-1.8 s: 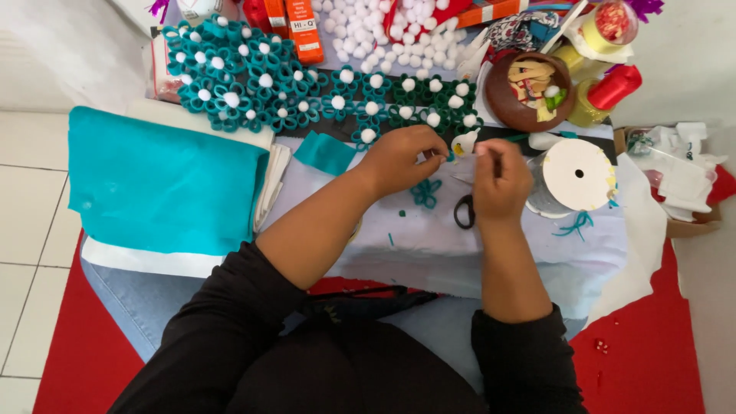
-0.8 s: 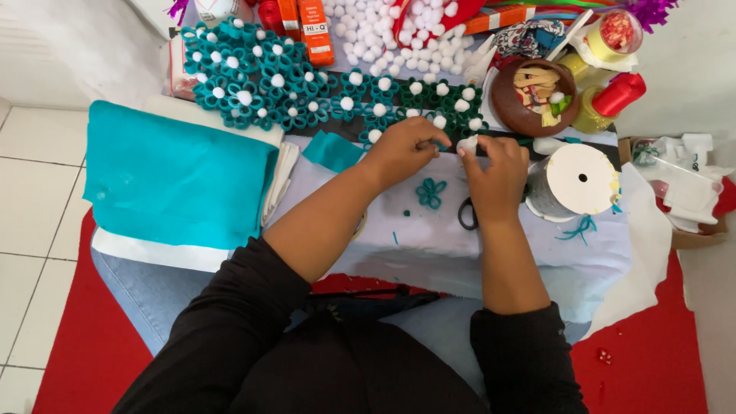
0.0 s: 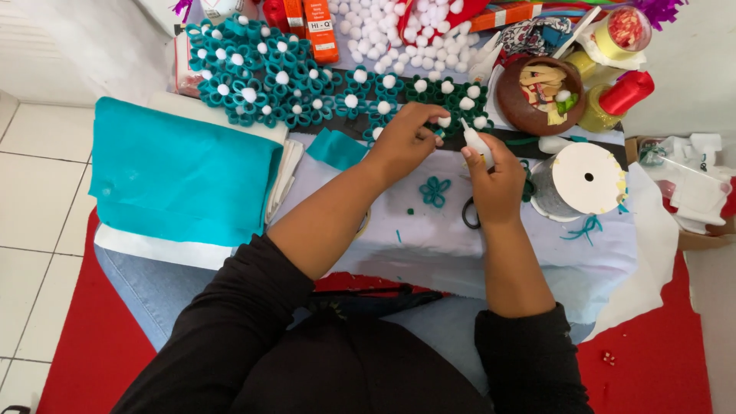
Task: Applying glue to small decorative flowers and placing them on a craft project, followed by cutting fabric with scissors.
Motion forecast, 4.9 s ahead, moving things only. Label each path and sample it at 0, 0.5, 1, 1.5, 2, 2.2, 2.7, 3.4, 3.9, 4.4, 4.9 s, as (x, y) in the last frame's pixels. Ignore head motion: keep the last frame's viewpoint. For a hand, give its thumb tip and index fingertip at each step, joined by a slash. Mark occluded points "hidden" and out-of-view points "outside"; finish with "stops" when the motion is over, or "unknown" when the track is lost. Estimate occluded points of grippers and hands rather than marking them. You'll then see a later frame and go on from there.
small white glue bottle: (477, 145) (475, 147) (482, 146) (505, 142) (495, 139) (469, 149) (442, 167) (431, 171) stops
tiny teal felt petal: hidden hidden hidden (442, 120) (421, 160) (413, 164) (410, 169) stops
left hand: (431, 136)/(445, 112) (431, 141)/(441, 123) (430, 142)/(442, 123) (439, 115)/(444, 109) (415, 157)/(422, 143) (410, 160)/(416, 148) (401, 159)/(415, 148) stops
right hand: (467, 143)/(473, 136) (471, 146)/(480, 146) (480, 145)/(488, 144) (501, 141)/(504, 138) (492, 139)/(497, 135) (465, 150)/(474, 144) (437, 168)/(442, 165) (425, 170)/(431, 167) stops

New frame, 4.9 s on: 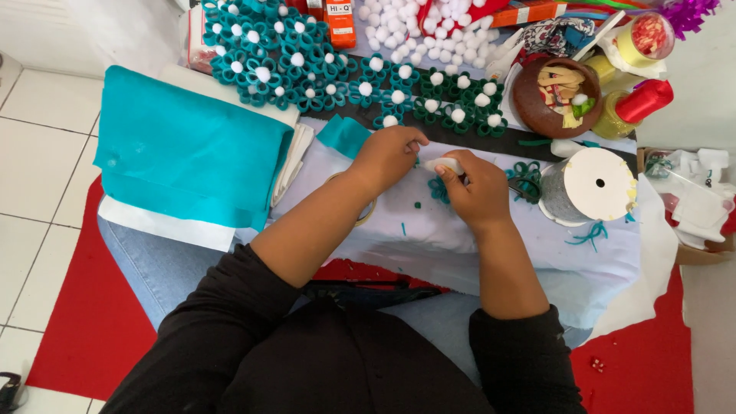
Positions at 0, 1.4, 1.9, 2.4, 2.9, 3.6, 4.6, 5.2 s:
small white glue bottle: (444, 166) (501, 137) (471, 150) (469, 153) (462, 159) (461, 158) (500, 140) (503, 137)
tiny teal felt petal: (416, 162) (431, 156) (426, 149) (426, 142) (427, 145) stops
right hand: (436, 166)/(443, 163) (493, 145)/(504, 132) (465, 158)/(474, 150) (466, 159)/(470, 150) (465, 164)/(467, 154) (466, 163)/(467, 153) (492, 146)/(498, 142) (491, 143)/(514, 137)

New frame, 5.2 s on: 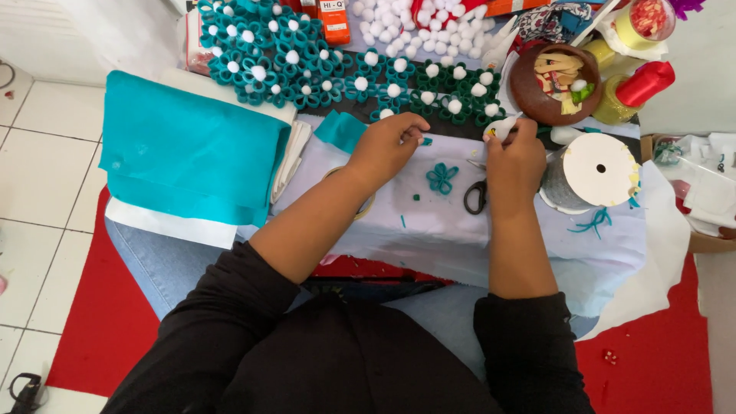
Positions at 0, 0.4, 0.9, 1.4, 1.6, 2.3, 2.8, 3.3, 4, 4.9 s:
tiny teal felt petal: (427, 141) (430, 127) (456, 140) (470, 151) (462, 173) (456, 180) (453, 179) hidden hidden hidden
left hand: (415, 139)/(424, 128) (419, 130)/(430, 114) (448, 141)/(450, 121) (441, 151)/(446, 131) (423, 156)/(432, 144) (429, 170)/(431, 154) (423, 171)/(433, 157) (425, 172)/(435, 156) stops
right hand: (489, 136)/(511, 128) (502, 146)/(520, 144) (450, 154)/(460, 148) (472, 160)/(480, 158) (473, 175)/(474, 174) (467, 179)/(465, 177) (463, 176)/(458, 177) (469, 181)/(462, 172) (460, 179)/(458, 169) (461, 186)/(461, 176)

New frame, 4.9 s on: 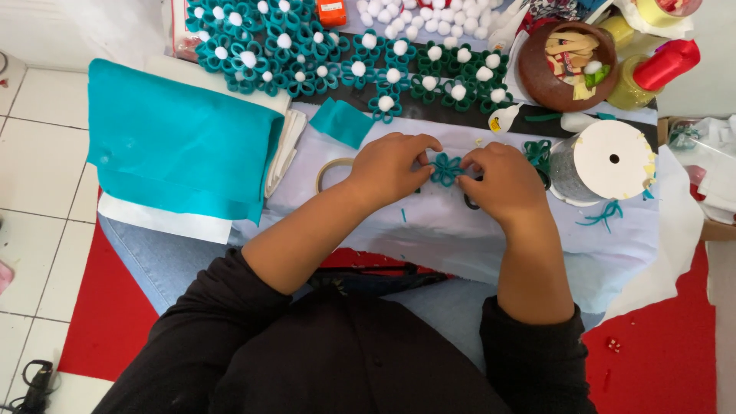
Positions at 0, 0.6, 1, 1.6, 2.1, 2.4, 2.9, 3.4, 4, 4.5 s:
black-handled scissors: (470, 199) (470, 199) (470, 199) (470, 199) (470, 199) (470, 199) (470, 199) (470, 199) (470, 199) (486, 180)
left hand: (426, 169)/(436, 150) (426, 169)/(437, 151) (424, 171)/(437, 150) (436, 183)/(442, 143) (434, 182)/(444, 145) (426, 176)/(446, 139) (423, 173)/(444, 138) (424, 171)/(446, 137) (424, 174)/(443, 142) (423, 164)/(437, 142)
right hand: (463, 178)/(463, 167) (461, 174)/(459, 166) (471, 173)/(470, 168) (467, 172)/(466, 171) (467, 175)/(467, 154) (452, 186)/(454, 150) (452, 182)/(453, 149) (452, 182)/(450, 151) (499, 173)/(505, 174) (483, 183)/(515, 169)

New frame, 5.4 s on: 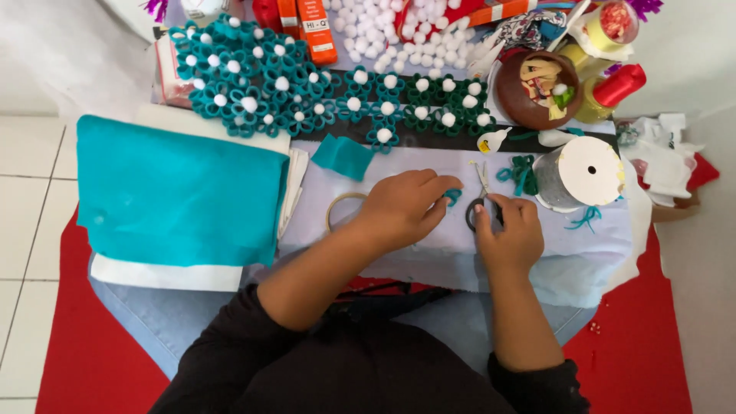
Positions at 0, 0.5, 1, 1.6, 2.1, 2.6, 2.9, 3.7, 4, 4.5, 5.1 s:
black-handled scissors: (486, 198) (475, 197) (473, 197) (476, 195) (476, 198) (478, 198) (479, 196) (476, 188) stops
small teal felt strip: (343, 156) (343, 156) (350, 160) (368, 161) (355, 157) (350, 161) (350, 159) (350, 150) (349, 151) (333, 156) (333, 156)
left hand: (443, 198)/(457, 183) (367, 165)/(381, 150) (329, 143)/(338, 127) (351, 150)/(352, 145) (345, 144)/(354, 139) (333, 157)/(344, 138) (339, 148)/(346, 126) (350, 137)/(359, 113) (354, 131)/(362, 113) (435, 176)/(440, 157) (426, 165)/(428, 152)
right hand: (478, 205)/(491, 197) (490, 202)/(492, 199) (488, 202)/(489, 200) (492, 201)/(489, 200) (488, 204)/(489, 200) (489, 203)/(489, 199) (492, 201)/(491, 198) (430, 58)/(424, 56) (439, 34)/(435, 35) (444, 175)/(450, 166) (488, 137)/(508, 137)

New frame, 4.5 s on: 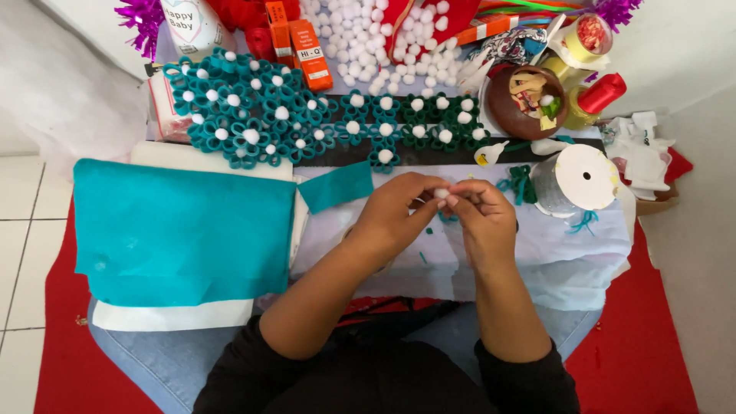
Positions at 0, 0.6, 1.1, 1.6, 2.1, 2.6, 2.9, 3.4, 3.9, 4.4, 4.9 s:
small white glue bottle: (489, 154) (491, 153) (512, 171) (482, 173) (466, 184) (471, 191) (495, 183) (550, 172) (560, 170) (493, 177) (474, 183)
white pom-pom: (440, 193) (432, 183) (426, 179) (421, 173) (421, 169) (435, 183) (453, 204) (484, 241) (455, 210) (428, 182) (425, 178)
left hand: (442, 200)/(445, 181) (430, 188)/(430, 175) (424, 182)/(426, 174) (423, 180)/(422, 160) (421, 177)/(413, 150) (420, 177)/(412, 153) (416, 175)/(414, 156) (469, 218)/(477, 212) (480, 256)/(484, 258) (424, 188)/(429, 172) (418, 184)/(422, 169)
right hand: (447, 195)/(453, 187) (483, 154)/(503, 153) (501, 166)/(509, 160) (471, 179)/(477, 158) (464, 187)/(470, 175) (474, 192)/(475, 183) (499, 185)/(501, 178) (560, 183)/(554, 171) (566, 174)/(559, 175) (501, 181)/(499, 172) (483, 187)/(478, 177)

